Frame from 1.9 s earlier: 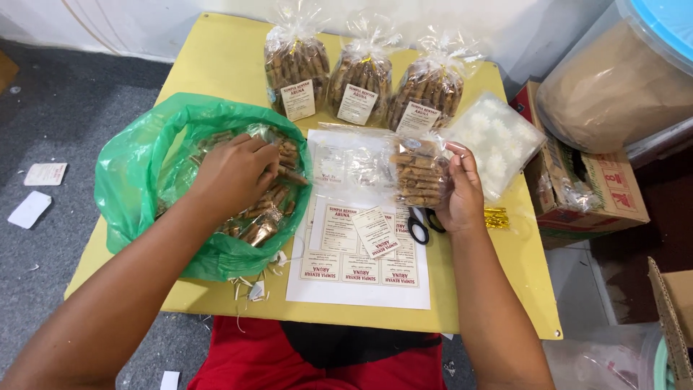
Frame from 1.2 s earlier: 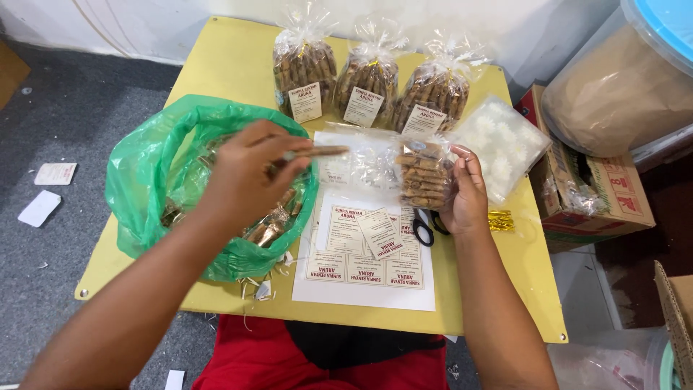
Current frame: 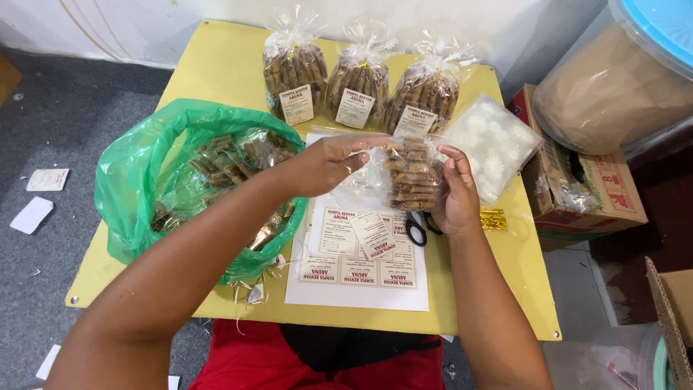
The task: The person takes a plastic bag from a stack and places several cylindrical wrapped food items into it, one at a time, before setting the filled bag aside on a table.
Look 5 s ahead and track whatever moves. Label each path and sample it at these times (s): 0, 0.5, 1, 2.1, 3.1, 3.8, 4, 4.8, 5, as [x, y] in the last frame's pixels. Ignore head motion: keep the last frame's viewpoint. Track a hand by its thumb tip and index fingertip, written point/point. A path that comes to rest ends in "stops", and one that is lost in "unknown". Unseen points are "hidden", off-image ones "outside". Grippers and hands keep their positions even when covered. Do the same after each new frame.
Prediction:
clear flower-print bag of snack rolls: [396, 173] [400, 145] [380, 151] [381, 162] [381, 166] [379, 168] [358, 156] [406, 162] [402, 163]
left hand: [361, 155]/[387, 141] [338, 138]/[292, 114] [381, 165]/[372, 149] [358, 164]/[362, 154] [365, 163]/[355, 142] [380, 188]/[371, 156] [367, 164]/[355, 143] [317, 122]/[314, 103] [326, 131]/[314, 113]
right hand: [451, 161]/[444, 151] [456, 163]/[456, 147] [438, 162]/[436, 141] [410, 178]/[413, 156] [420, 172]/[410, 163] [415, 173]/[410, 163] [415, 176]/[416, 147] [473, 160]/[443, 141] [465, 162]/[439, 144]

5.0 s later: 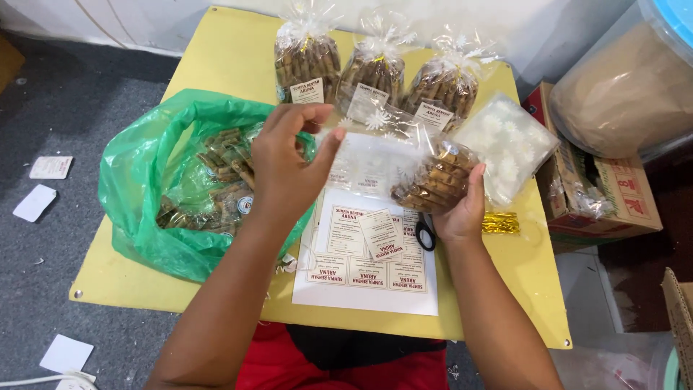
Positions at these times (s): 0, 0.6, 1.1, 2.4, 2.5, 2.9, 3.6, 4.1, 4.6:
clear flower-print bag of snack rolls: [417, 165] [414, 168] [401, 184] [400, 195] [401, 191] [404, 183] [412, 178] stops
left hand: [342, 132]/[330, 113] [327, 137]/[323, 139] [355, 179]/[378, 158] [390, 208]/[420, 185] [374, 202]/[380, 185] [310, 188]/[312, 192] [284, 158]/[261, 146] [275, 159]/[269, 156] [268, 158]/[273, 157]
right hand: [484, 167]/[457, 147] [477, 167]/[457, 150] [469, 166]/[436, 150] [462, 168]/[429, 157] [466, 166]/[433, 155] [470, 164]/[440, 152] [485, 166]/[454, 153] stops

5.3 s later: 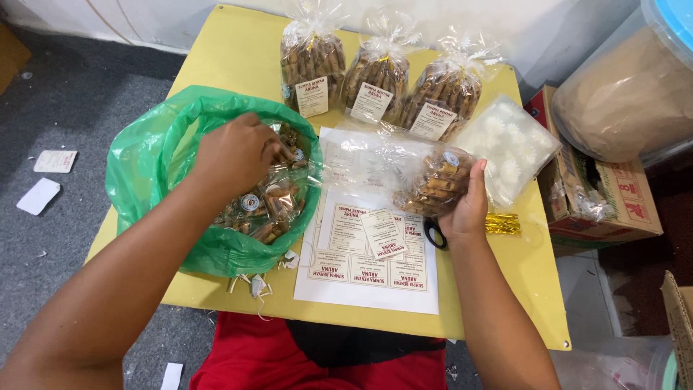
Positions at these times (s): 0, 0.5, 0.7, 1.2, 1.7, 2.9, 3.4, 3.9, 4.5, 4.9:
clear flower-print bag of snack rolls: [409, 175] [411, 175] [412, 173] [413, 174] [411, 178] [401, 183] [403, 183] [399, 180] stops
small wrapped packet of brown rolls: [281, 148] [280, 140] [291, 144] [333, 142] [399, 156] [386, 170] [396, 169] [381, 150] [412, 154] [421, 154]
left hand: [277, 151]/[273, 145] [271, 158]/[268, 140] [281, 149]/[277, 132] [306, 146]/[316, 131] [365, 159]/[380, 140] [353, 183]/[351, 173] [354, 181]/[372, 169] [365, 178]/[362, 173] [382, 188]/[401, 160] [384, 177]/[414, 155]
right hand: [482, 165]/[454, 150] [482, 163]/[454, 151] [485, 163]/[456, 151] [485, 163]/[454, 151] [482, 162]/[450, 152] [465, 161]/[436, 152] stops

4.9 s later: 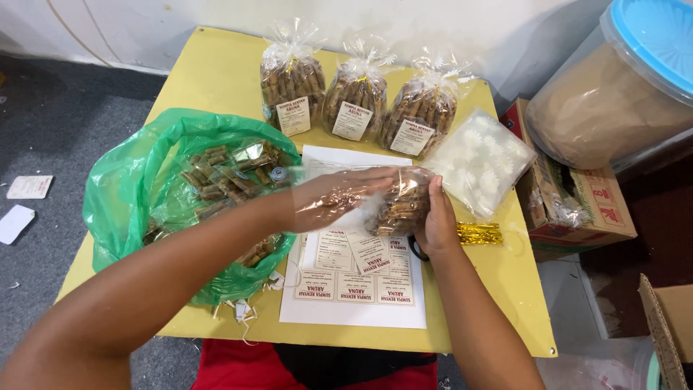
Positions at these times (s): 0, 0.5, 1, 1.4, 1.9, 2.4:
left hand: [366, 197]/[394, 174] [347, 214]/[378, 187] [367, 215]/[392, 184] [356, 201]/[390, 180] [271, 168]/[288, 160] [259, 214]/[253, 205]

